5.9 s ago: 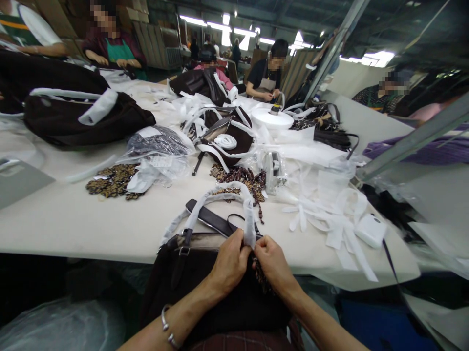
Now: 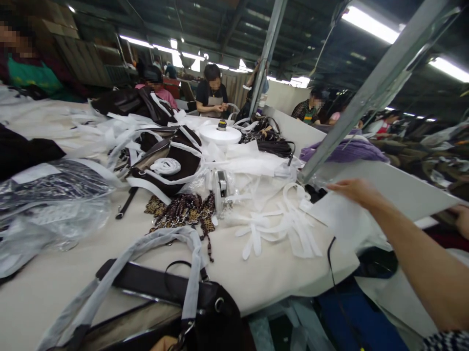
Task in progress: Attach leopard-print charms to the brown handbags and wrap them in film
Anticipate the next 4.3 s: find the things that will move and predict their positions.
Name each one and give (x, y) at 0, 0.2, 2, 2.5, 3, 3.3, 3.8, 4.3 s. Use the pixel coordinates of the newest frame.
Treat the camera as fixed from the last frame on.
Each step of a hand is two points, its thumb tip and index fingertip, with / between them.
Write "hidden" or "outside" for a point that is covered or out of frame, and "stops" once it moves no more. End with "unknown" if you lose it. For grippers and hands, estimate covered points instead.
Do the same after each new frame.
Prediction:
dark brown handbag with wrapped handles: (150, 322) hidden outside stops
white wrapping film sheet: (339, 214) (315, 245) outside outside outside outside outside outside
right hand: (327, 186)/(332, 190) (307, 196)/(298, 197) outside unknown

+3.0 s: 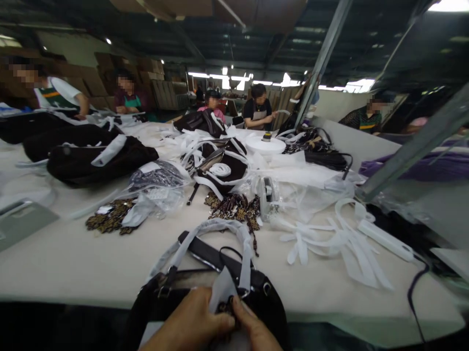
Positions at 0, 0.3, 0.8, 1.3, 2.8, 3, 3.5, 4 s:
leopard-print flower charm: (227, 312) (226, 314) (223, 311) (221, 315) (218, 320) (221, 322) (223, 328) (214, 327)
white wrapping film sheet: (221, 297) outside outside outside outside outside outside outside
left hand: (228, 321)/(231, 320) (228, 313)/(231, 312) (227, 304)/(223, 316) (223, 293)/(219, 306) (220, 318)/(222, 296) (223, 311)/(223, 298) (231, 303)/(231, 306) (215, 307)/(214, 310)
right hand: (234, 292)/(222, 294) (251, 335)/(246, 300) (239, 303)/(234, 306) (234, 311)/(236, 303) (233, 303)/(226, 298) (236, 307)/(229, 287) (242, 327)/(232, 335) (229, 330)/(225, 337)

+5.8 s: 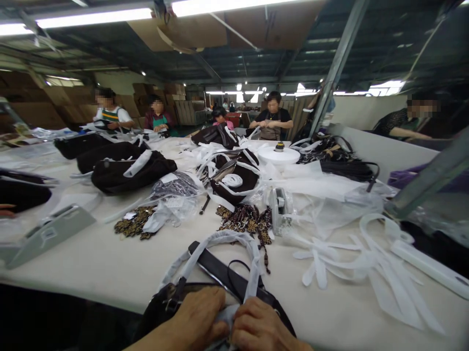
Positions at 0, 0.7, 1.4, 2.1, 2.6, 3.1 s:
white wrapping film sheet: (227, 322) (227, 321) outside outside outside outside
right hand: (235, 340)/(236, 342) (236, 343)/(238, 337) (236, 315)/(231, 298) (239, 321)/(236, 321) (241, 304)/(243, 306) (242, 311)/(244, 312)

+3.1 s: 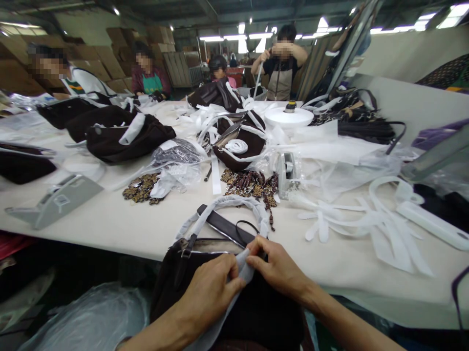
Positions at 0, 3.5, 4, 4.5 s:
white wrapping film sheet: (227, 297) hidden hidden (226, 280)
piece of clear tape: hidden hidden (296, 189) (293, 207)
right hand: (250, 260)/(252, 261) (292, 170)/(293, 170) (294, 191)/(295, 199) (292, 204)/(291, 209)

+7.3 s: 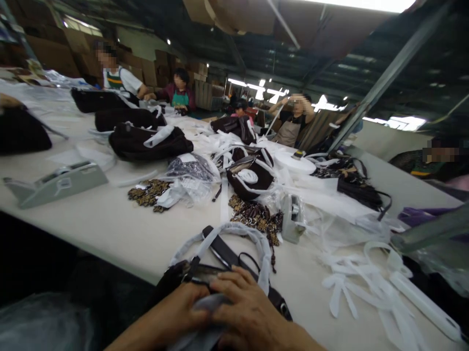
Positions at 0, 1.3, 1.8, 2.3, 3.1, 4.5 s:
white wrapping film sheet: (205, 317) (203, 326) hidden hidden (213, 315) (211, 314)
piece of clear tape: hidden hidden hidden (303, 223) (229, 295) hidden
left hand: (213, 316)/(227, 306) (205, 335)/(202, 327) unknown
right hand: (219, 338)/(212, 314) (204, 331)/(208, 316) (310, 214)/(312, 214) (308, 217)/(306, 218) (220, 310)/(226, 279) (261, 316)/(252, 278)

